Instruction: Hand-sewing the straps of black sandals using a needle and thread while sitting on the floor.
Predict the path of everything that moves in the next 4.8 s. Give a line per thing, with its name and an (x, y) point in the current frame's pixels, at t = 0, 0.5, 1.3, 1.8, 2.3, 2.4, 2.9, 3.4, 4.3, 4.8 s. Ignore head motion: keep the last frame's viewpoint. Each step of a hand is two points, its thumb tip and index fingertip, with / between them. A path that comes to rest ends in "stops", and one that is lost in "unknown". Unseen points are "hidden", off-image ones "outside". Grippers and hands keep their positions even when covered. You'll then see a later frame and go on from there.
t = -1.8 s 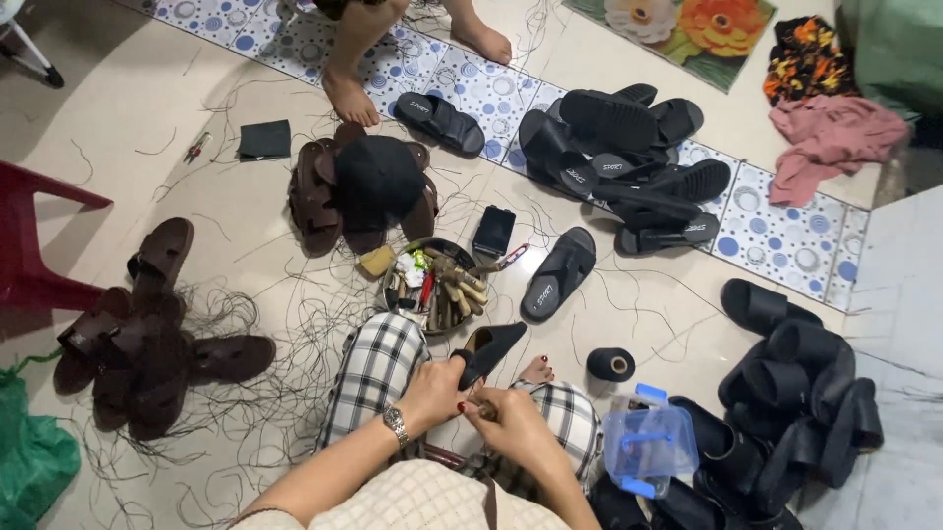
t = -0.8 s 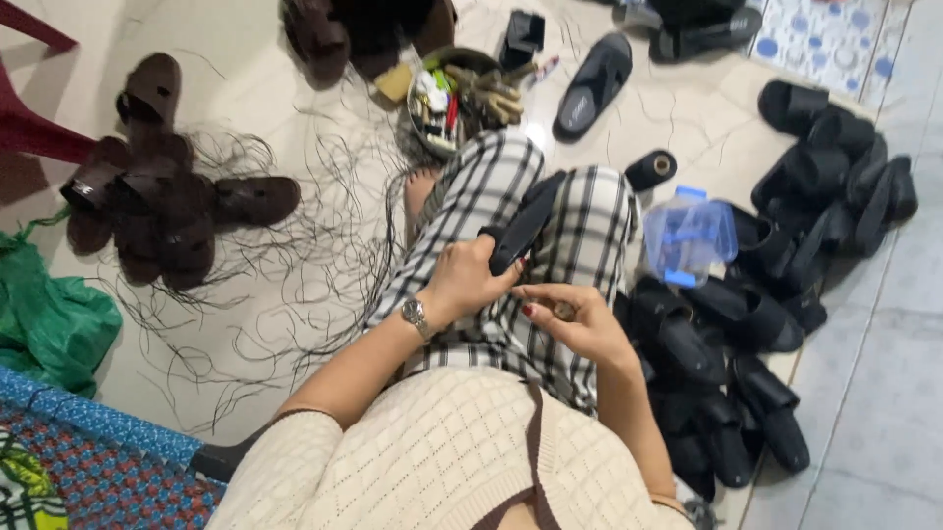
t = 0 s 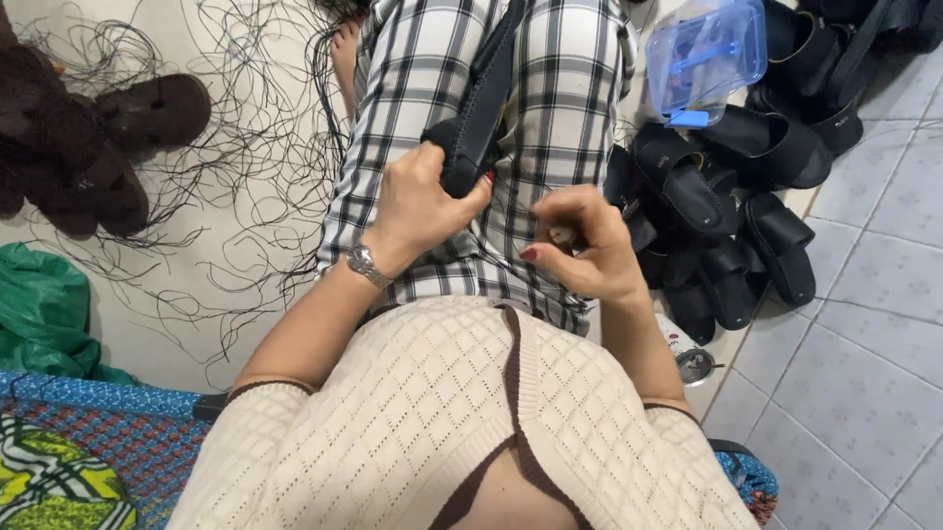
black sandal: (483, 103) (474, 99) (466, 108) (474, 109) (468, 105) (464, 103) (463, 100) (459, 101) (459, 104) (454, 93)
wooden-handled sewing awl: (561, 233) (942, 327) (588, 204) (480, 209) (471, 200) (470, 200) (465, 192) (451, 177) (450, 182) (459, 173)
left hand: (493, 174)/(449, 184) (490, 190)/(460, 153) (304, 155)/(237, 131) (461, 192)/(422, 201) (452, 188)/(421, 197) (449, 190)/(420, 198) (451, 197)/(422, 202) (450, 191)/(418, 193) (438, 196)/(417, 189) (402, 200)/(393, 193)
right hand: (529, 242)/(534, 202) outside (573, 205)/(572, 159) (481, 212)/(458, 172) (473, 204)/(447, 167) (475, 203)/(445, 168) (470, 196)/(443, 171) (454, 183)/(435, 143) (449, 188)/(437, 154) (442, 179)/(445, 156)

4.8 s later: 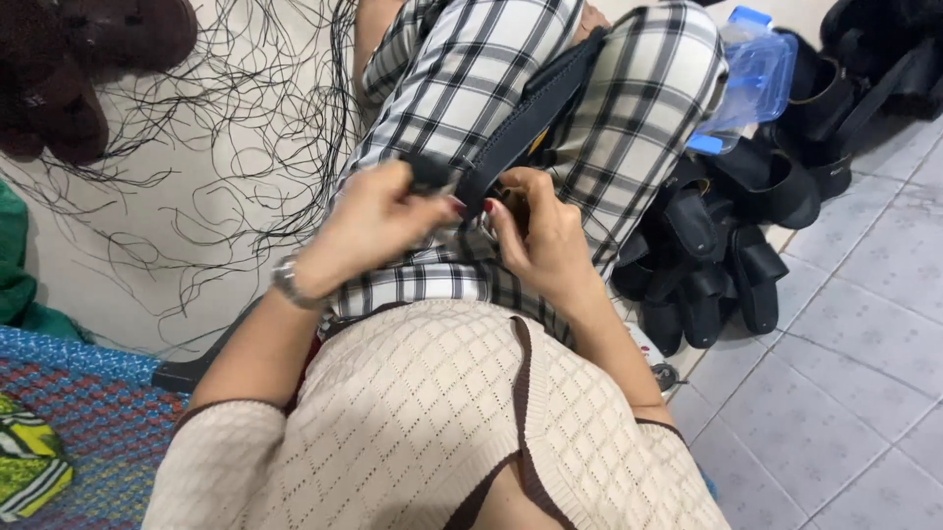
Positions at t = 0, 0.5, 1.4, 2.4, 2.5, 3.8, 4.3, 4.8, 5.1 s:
black sandal: (530, 118) (534, 123) (531, 127) (537, 125) (533, 118) (612, 263) (613, 214) (589, 143) (576, 133)
wooden-handled sewing awl: (511, 200) (512, 209) (561, 272) (872, 357) (905, 366) (749, 326) (744, 220) (650, 180) (663, 217)
left hand: (442, 213)/(431, 200) (449, 188)/(450, 163) (464, 191)/(460, 195) (479, 199)/(457, 184) (473, 197)/(460, 152) (780, 174)/(757, 151) (347, 221)/(348, 243) (34, 63)/(45, 55) (332, 99)/(234, 14)
right hand: (491, 202)/(501, 179) (497, 214)/(504, 185) (554, 265)/(538, 243) unknown

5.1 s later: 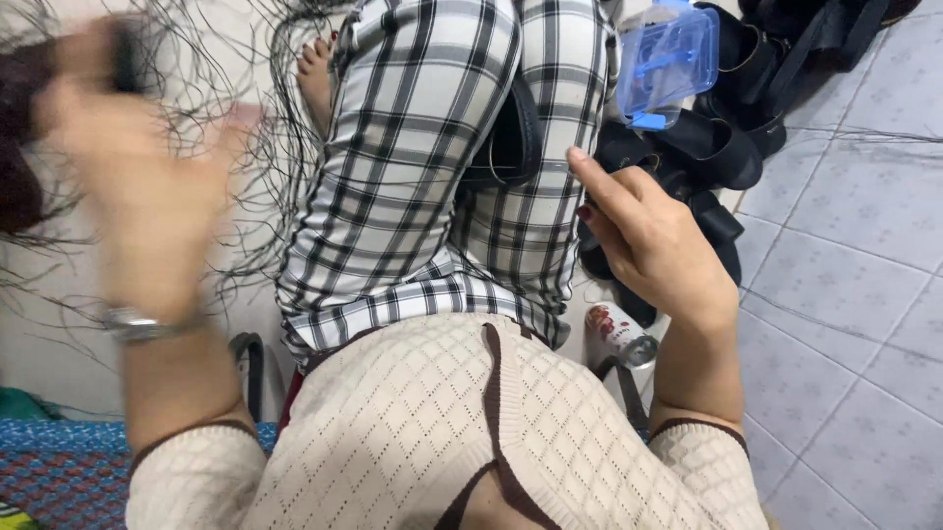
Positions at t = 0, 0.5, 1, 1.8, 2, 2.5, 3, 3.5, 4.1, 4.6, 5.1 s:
wooden-handled sewing awl: (604, 203) (584, 178) (573, 176) (561, 165) (561, 209) (549, 204) (584, 218) (596, 232) (517, 230) (827, 269) (569, 213)
left hand: (267, 138)/(150, 71) (507, 176)/(477, 152) (508, 159)/(498, 137) (502, 158)/(493, 135) (522, 169)/(525, 113) (480, 236)/(489, 216) (491, 214)/(501, 193) (509, 191)/(505, 175) (482, 242)/(475, 235) (357, 130)/(355, 133) (501, 169)/(463, 195)
right hand: (592, 211)/(572, 154) (583, 189)/(537, 151) (581, 190)/(530, 153) (549, 168)/(526, 154) (549, 213)/(533, 183) (543, 204)/(541, 184) (587, 240)/(553, 195) (547, 237)/(553, 238) (515, 229)/(505, 216) (853, 243)/(869, 238) (523, 197)/(528, 207)

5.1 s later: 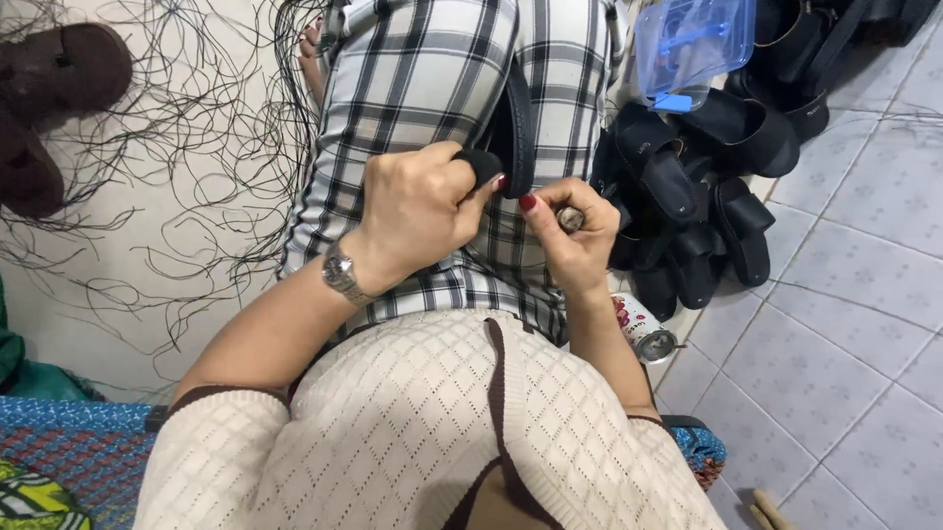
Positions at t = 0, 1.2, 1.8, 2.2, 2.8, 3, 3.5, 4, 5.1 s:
black sandal: (510, 130) (502, 135) (510, 142) (504, 133) (510, 147) (510, 147) (523, 147) (526, 171) (527, 156)
wooden-handled sewing awl: (569, 218) (579, 215) (561, 206) (559, 231) (547, 227) (547, 227) (604, 272) (608, 263) (571, 249)
left hand: (496, 173)/(456, 200) (507, 175)/(502, 132) (515, 162)/(503, 149) (521, 182)/(512, 148) (491, 234)/(494, 212) (496, 238)/(503, 213) (514, 218)/(523, 183) (496, 240)/(492, 230) (511, 207)/(465, 225)
right hand: (521, 200)/(526, 211) (579, 226)/(532, 179) (567, 226)/(529, 184) (557, 234)/(536, 204) (554, 228)/(542, 211) (558, 230)/(539, 210) (554, 270)/(554, 265) (586, 270)/(580, 269) (532, 231)/(531, 237)

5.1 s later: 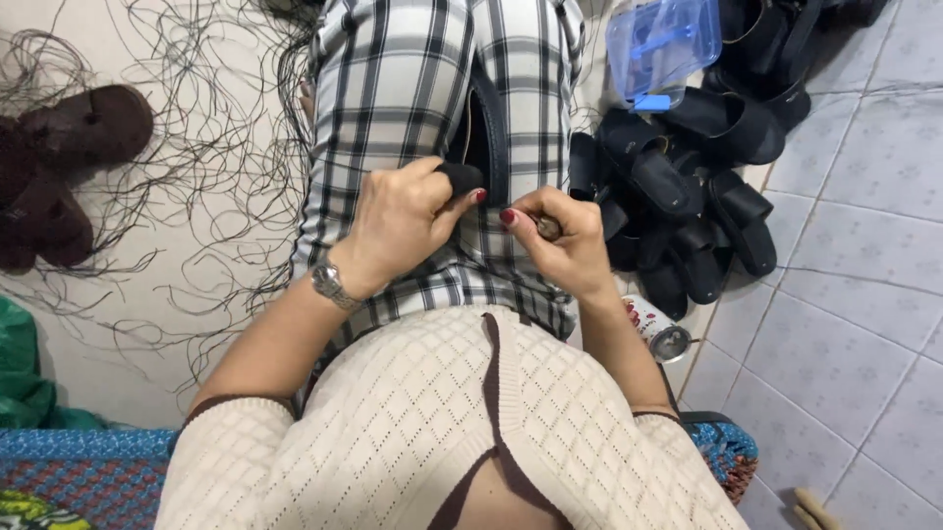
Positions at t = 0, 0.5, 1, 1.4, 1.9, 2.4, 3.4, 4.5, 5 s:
black sandal: (483, 135) (475, 132) (485, 129) (476, 125) (476, 125) (469, 115) (465, 113) (483, 122) (488, 114)
wooden-handled sewing awl: (547, 227) (503, 182) (539, 221) (549, 262) (565, 204) (556, 194) (520, 192) (577, 236) (573, 231)
left hand: (483, 191)/(443, 213) (459, 211)/(445, 212) (476, 194)/(432, 219) (466, 211)/(429, 227) (161, 123)/(118, 130) (490, 183)/(476, 150) (487, 185)/(456, 178) (484, 203)/(487, 168) (469, 226)/(459, 221)
right hand: (508, 214)/(508, 219) (472, 173)/(493, 149) (507, 213)/(506, 208) (504, 258)/(501, 257) (560, 212)/(524, 176) (554, 204)/(503, 172) (527, 207)/(506, 181) (528, 243)/(533, 244) (544, 234)/(532, 227)

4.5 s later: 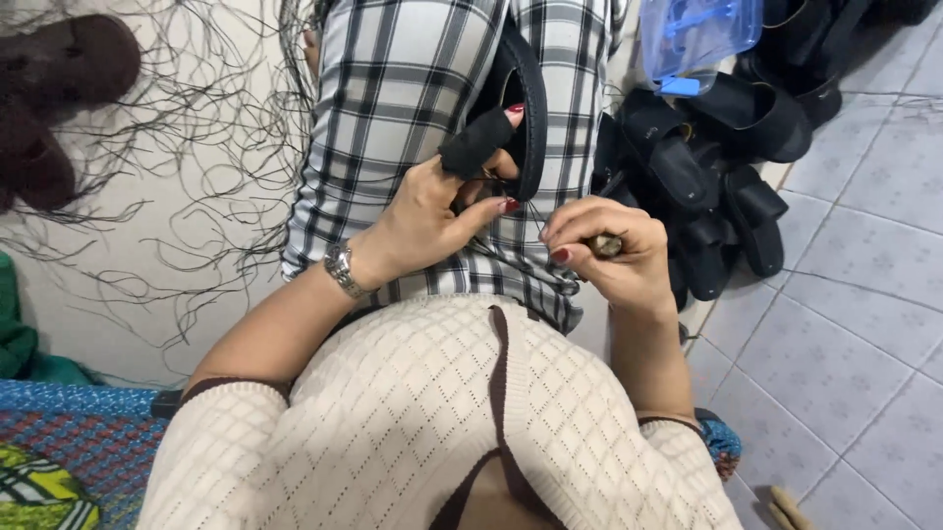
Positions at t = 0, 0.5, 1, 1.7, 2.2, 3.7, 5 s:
wooden-handled sewing awl: (601, 244) (596, 236) (588, 223) (577, 206) (592, 225) (549, 208) (550, 208)
left hand: (502, 199)/(509, 161) (484, 224)/(473, 217) (122, 56)/(60, 38) (510, 156)/(465, 183) (210, 80)/(172, 79) (503, 203)/(485, 175) (494, 218)/(503, 195)
right hand: (548, 247)/(552, 249) (563, 237)/(552, 229) unknown

